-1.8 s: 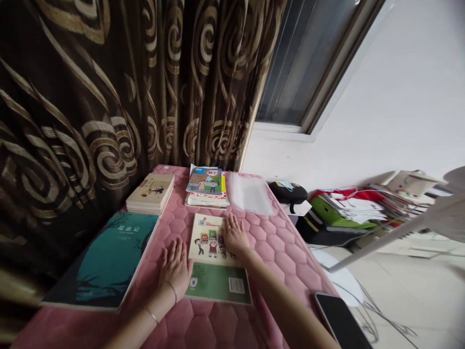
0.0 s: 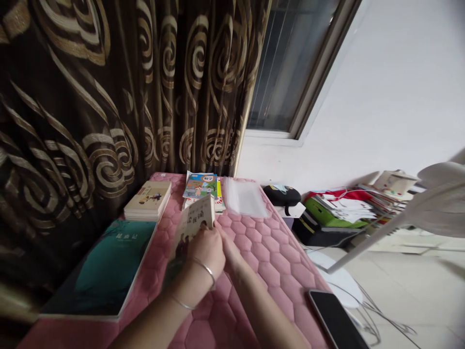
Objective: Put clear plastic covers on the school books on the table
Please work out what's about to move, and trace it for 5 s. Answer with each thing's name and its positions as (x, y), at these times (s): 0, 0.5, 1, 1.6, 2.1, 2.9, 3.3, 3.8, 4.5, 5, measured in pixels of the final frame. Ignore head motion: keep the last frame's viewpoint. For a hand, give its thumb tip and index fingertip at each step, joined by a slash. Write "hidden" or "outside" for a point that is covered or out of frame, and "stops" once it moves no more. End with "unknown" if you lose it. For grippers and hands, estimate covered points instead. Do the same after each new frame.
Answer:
cream and green book: (190, 238) (203, 257) (203, 254) (211, 245) stops

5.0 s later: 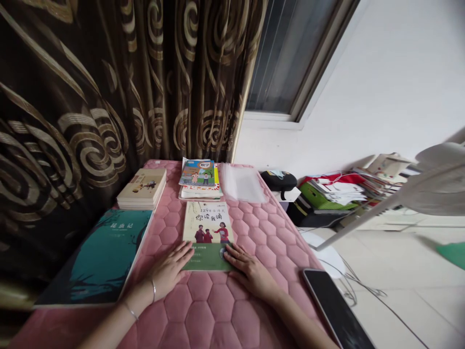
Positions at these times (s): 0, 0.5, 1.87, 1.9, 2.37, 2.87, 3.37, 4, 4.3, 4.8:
left hand: (185, 267)/(197, 251) (191, 264)/(198, 247) (179, 261)/(188, 258) (178, 261)/(188, 258) (199, 266)/(204, 260) (191, 262)/(194, 261) (181, 262)/(186, 260) (197, 265)/(203, 256) (213, 264)/(219, 258) (201, 266)/(208, 263)
right hand: (231, 272)/(223, 252) (227, 268)/(222, 247) (238, 264)/(232, 256) (238, 264)/(232, 256) (217, 268)/(218, 260) (221, 265)/(220, 258) (236, 264)/(230, 256) (223, 228)/(222, 230) (212, 204)/(211, 202) (216, 206)/(216, 204)

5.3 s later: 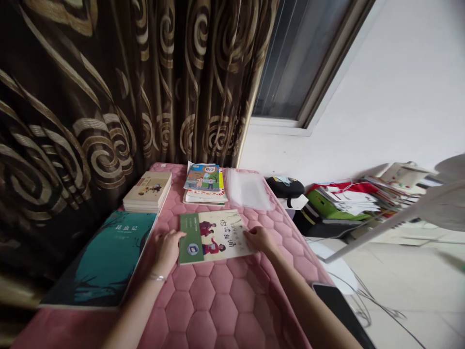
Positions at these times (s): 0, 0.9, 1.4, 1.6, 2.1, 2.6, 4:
cream and green book: (214, 235) (216, 224) stops
left hand: (175, 238)/(186, 235) (190, 241)/(189, 230) (192, 243)/(192, 235) (207, 245)/(210, 245) (194, 243)/(197, 241) (179, 241)/(186, 238) (189, 242)/(194, 242)
right hand: (245, 231)/(248, 235) (251, 234)/(249, 229) (251, 236)/(247, 235) (229, 242)/(229, 242) (240, 246)/(239, 244) (253, 246)/(247, 245) (240, 246)/(239, 243)

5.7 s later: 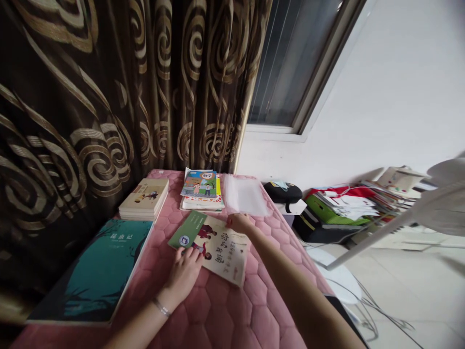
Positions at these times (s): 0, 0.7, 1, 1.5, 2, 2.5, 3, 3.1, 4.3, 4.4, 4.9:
left hand: (197, 261)/(203, 258) (188, 235)/(192, 236) (187, 239)/(191, 237) (180, 259)/(189, 246) (206, 283)/(209, 280) (197, 280)/(202, 281) (180, 277)/(187, 277) (180, 277)/(186, 277) (184, 278)/(185, 280) (184, 280)/(186, 281) (195, 282)/(196, 280)
right hand: (227, 226)/(228, 225) (235, 251)/(230, 245) (237, 246)/(234, 236) (236, 247)/(231, 238) (217, 277)/(217, 272) (226, 282)/(223, 281) (241, 283)/(234, 279) (242, 283)/(235, 279) (243, 284)/(238, 278) (242, 284)/(238, 279) (219, 222)/(217, 218)

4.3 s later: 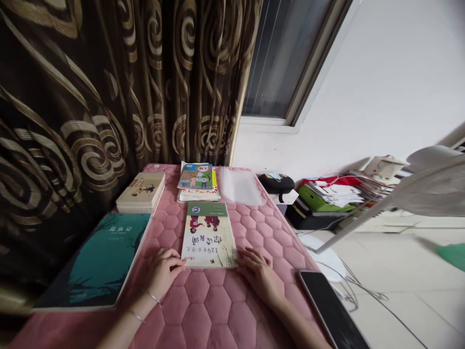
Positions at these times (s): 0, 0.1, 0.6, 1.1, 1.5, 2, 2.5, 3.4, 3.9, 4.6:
cream and green book: (209, 233) (209, 233) (209, 233) (206, 237) (206, 248) (212, 225) stops
left hand: (184, 264)/(185, 266) (183, 266)/(185, 266) (194, 267)/(196, 266) (179, 264)/(185, 264) (164, 258)/(173, 244) (184, 224)/(184, 216) (191, 229)/(194, 231) (191, 246)/(194, 246) (183, 245)/(188, 246) (206, 244)/(210, 249)
right hand: (239, 266)/(234, 262) (238, 266)/(234, 262) (215, 213)/(214, 208) (215, 212)/(219, 209) (232, 228)/(238, 231) (242, 230)/(244, 238) (242, 229)/(244, 233) (232, 246)/(230, 249) (247, 246)/(242, 248) (214, 244)/(212, 248)

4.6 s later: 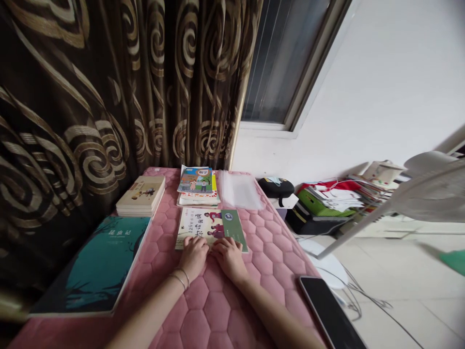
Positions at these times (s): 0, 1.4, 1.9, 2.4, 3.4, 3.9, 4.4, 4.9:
cream and green book: (211, 229) (209, 230) (210, 249) (209, 240) (208, 240) (209, 234) (209, 230) (212, 215)
left hand: (206, 249)/(209, 254) (179, 250)/(186, 249) (173, 234)/(179, 233) (198, 227)/(197, 218) (193, 237)/(188, 228) (196, 224)/(195, 228) (193, 219)/(193, 221) (192, 215)/(193, 207)
right hand: (213, 249)/(211, 252) (210, 214)/(211, 211) (219, 230)/(228, 232) (223, 230)/(231, 235) (220, 235)/(228, 233) (221, 222)/(224, 233) (220, 215)/(222, 224) (230, 217)/(229, 217)

